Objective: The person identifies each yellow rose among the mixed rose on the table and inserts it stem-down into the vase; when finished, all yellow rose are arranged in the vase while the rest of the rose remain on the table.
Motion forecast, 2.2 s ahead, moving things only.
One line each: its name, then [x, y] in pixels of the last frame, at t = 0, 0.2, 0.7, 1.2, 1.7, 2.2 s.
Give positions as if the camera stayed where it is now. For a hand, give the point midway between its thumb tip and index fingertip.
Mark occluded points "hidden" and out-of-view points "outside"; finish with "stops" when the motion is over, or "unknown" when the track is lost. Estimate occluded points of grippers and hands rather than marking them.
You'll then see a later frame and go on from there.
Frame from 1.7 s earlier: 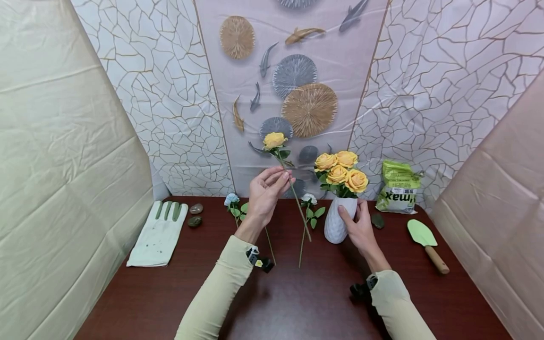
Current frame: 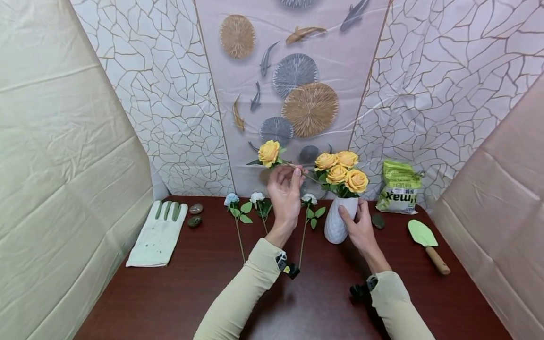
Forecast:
yellow rose with green stem: [269, 153] [281, 161] [301, 173] [325, 176] stops
left hand: [302, 168] [312, 174] [325, 181] [340, 189] stops

